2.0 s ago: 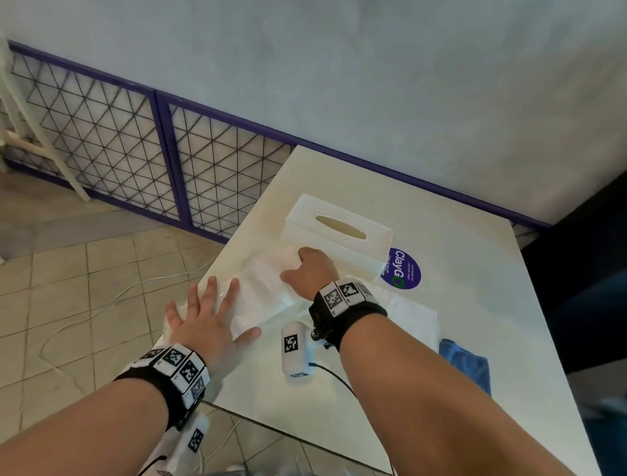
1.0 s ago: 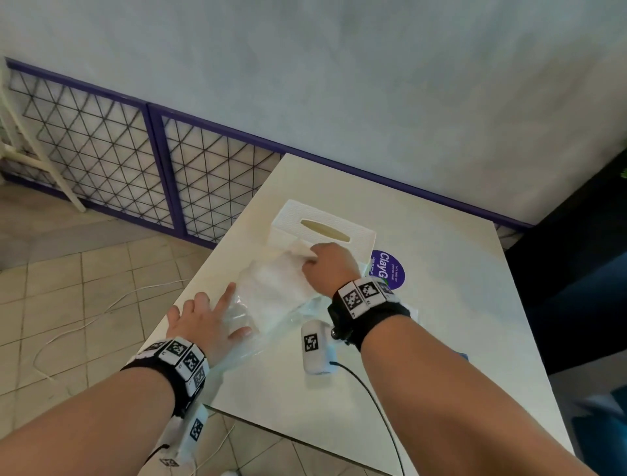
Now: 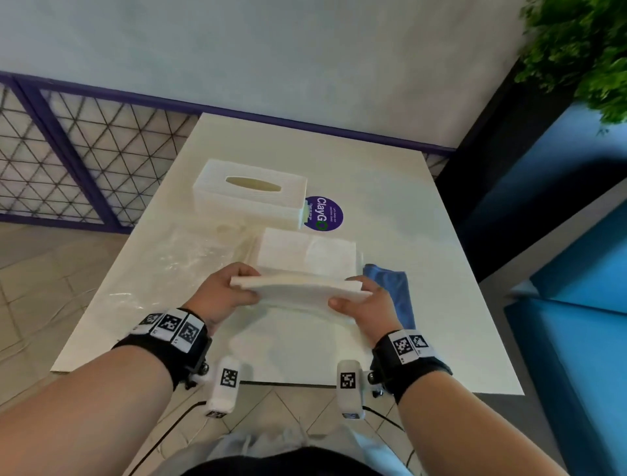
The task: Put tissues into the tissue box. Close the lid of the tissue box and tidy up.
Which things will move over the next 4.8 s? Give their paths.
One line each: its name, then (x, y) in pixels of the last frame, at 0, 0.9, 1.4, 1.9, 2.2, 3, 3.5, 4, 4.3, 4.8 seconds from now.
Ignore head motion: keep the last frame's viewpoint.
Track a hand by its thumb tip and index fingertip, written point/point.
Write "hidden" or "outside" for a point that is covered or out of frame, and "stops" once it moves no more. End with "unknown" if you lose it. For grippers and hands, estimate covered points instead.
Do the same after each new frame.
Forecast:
stack of white tissues: (299, 292) (311, 242) (307, 249) (307, 240) stops
white slotted tissue box lid: (251, 192) (251, 192) (251, 192) (247, 186) hidden hidden (309, 246) (311, 251) (310, 251) (304, 257)
left hand: (260, 302)/(258, 280) (273, 238)/(259, 220) (274, 242)/(257, 223) (152, 384)/(147, 373) unknown
right hand: (326, 303)/(338, 288) (349, 250)/(367, 232) (346, 245)/(367, 233) (273, 192)/(276, 184) unknown

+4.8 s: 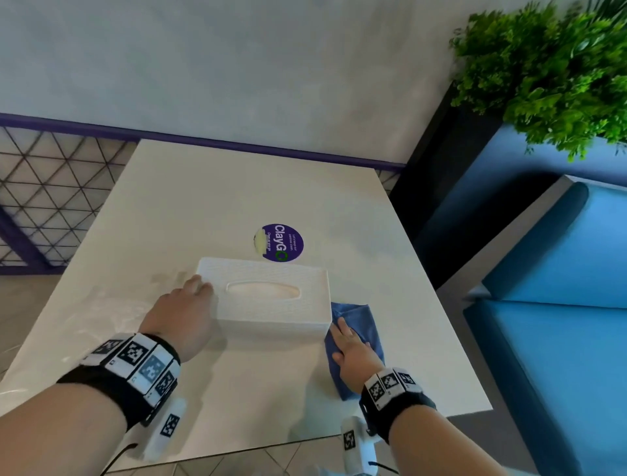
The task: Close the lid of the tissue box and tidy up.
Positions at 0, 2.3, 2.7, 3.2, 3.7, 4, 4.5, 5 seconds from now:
stack of white tissues: (263, 291) (263, 291) (263, 291) (263, 291) (263, 291) (263, 291) (268, 287) (284, 284)
blue cloth: (355, 343) (353, 317) stops
left hand: (203, 309)/(211, 284) (218, 299)/(216, 278) (221, 297)/(220, 280) (223, 294)/(222, 284) (222, 305)/(218, 289) (221, 305)/(217, 287) (223, 305)/(220, 281) (221, 340)/(222, 341)

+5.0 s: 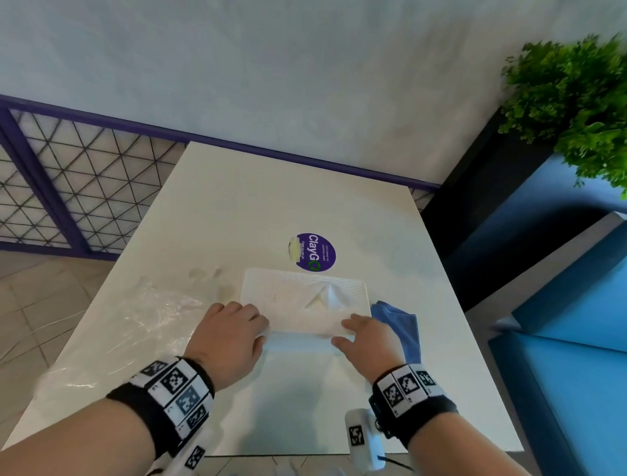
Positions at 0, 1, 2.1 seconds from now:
stack of white tissues: (325, 295) (323, 258) hidden
white slotted tissue box lid: (305, 306) (308, 269) (308, 269)
clear plastic tissue wrapper: (132, 329) (168, 323) (273, 285)
left hand: (259, 343)/(258, 344) (125, 310)/(103, 301) (229, 284)/(238, 266)
right hand: (335, 335)/(341, 318) (204, 316)/(230, 339) (316, 278)/(305, 259)

